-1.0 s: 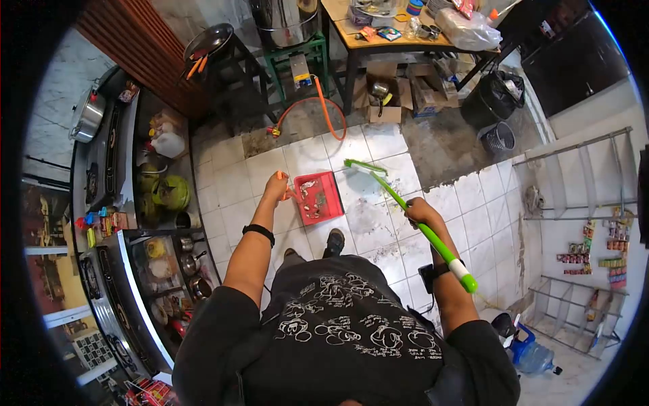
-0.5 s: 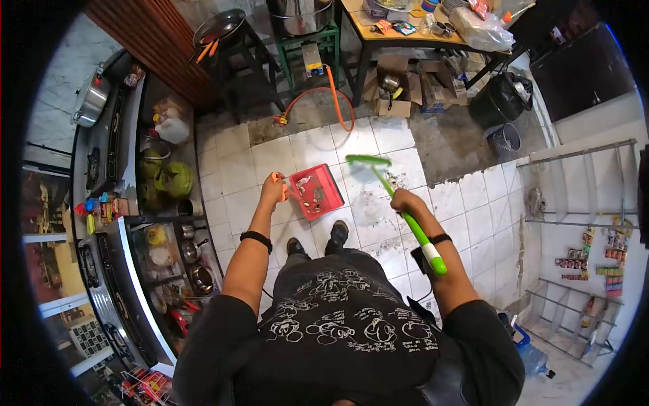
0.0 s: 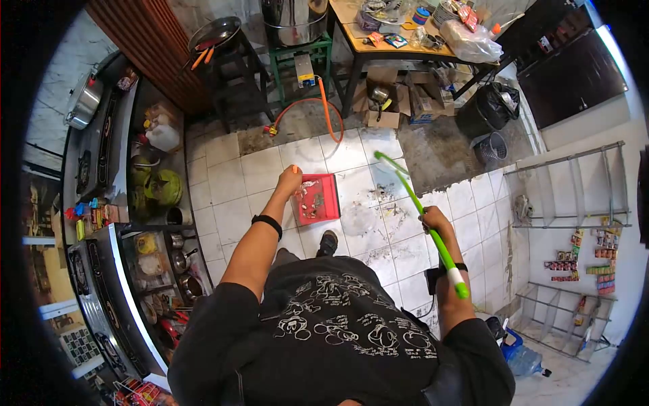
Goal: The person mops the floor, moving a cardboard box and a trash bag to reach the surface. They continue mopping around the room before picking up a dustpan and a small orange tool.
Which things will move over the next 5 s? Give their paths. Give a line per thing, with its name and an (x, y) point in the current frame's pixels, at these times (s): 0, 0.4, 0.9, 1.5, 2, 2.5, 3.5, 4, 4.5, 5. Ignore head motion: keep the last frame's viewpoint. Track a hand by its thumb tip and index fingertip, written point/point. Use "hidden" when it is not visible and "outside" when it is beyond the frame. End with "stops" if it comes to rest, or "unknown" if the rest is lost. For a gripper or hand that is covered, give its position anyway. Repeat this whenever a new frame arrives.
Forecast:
green broom: (418, 206) (388, 231) (371, 239) (341, 251) (412, 251) (409, 245) (365, 250) (375, 250) (348, 250) (396, 278)
red dustpan with orange handle: (315, 198) (316, 193) (308, 189) (302, 190) (306, 188) (323, 190) (303, 192) (297, 194) (296, 195) (302, 196)
left hand: (297, 169)/(297, 171) (311, 162)/(311, 166) (307, 165)/(305, 165) (315, 166)/(312, 166) (313, 157)/(312, 159) (311, 159)/(311, 164) (293, 159)/(292, 165) (306, 155)/(302, 161) (310, 160)/(307, 166) (310, 160)/(305, 167)
right hand: (417, 219)/(418, 219) (389, 248)/(390, 243) (369, 264)/(378, 250) (340, 272)/(346, 258) (406, 267)/(409, 260) (404, 252)/(404, 252) (364, 259)/(365, 255) (370, 267)/(373, 260) (354, 259)/(355, 256) (392, 292)/(398, 283)

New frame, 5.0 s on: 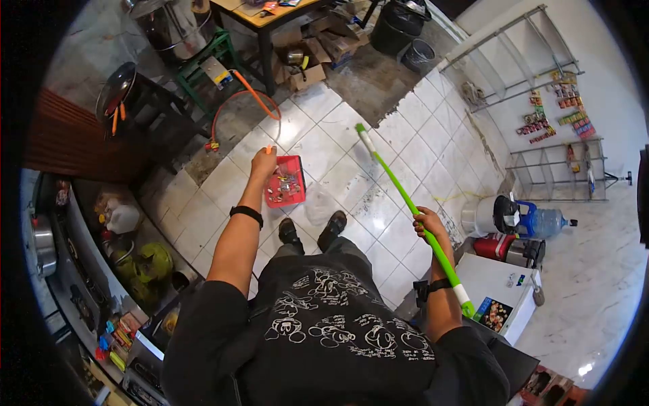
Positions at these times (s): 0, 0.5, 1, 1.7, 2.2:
green broom: (410, 203) (442, 197) (435, 212) (413, 224) (405, 245)
red dustpan with orange handle: (285, 182) (313, 187) (324, 194) (301, 197) (277, 197)
left hand: (274, 145)/(272, 155) (282, 161)/(281, 168) (283, 163)/(284, 171) (274, 157)/(273, 166) (271, 153)/(269, 162)
right hand: (414, 217)/(413, 207) (439, 202)/(437, 202) (443, 222)/(440, 214) (412, 234)/(414, 235) (408, 261)/(408, 252)

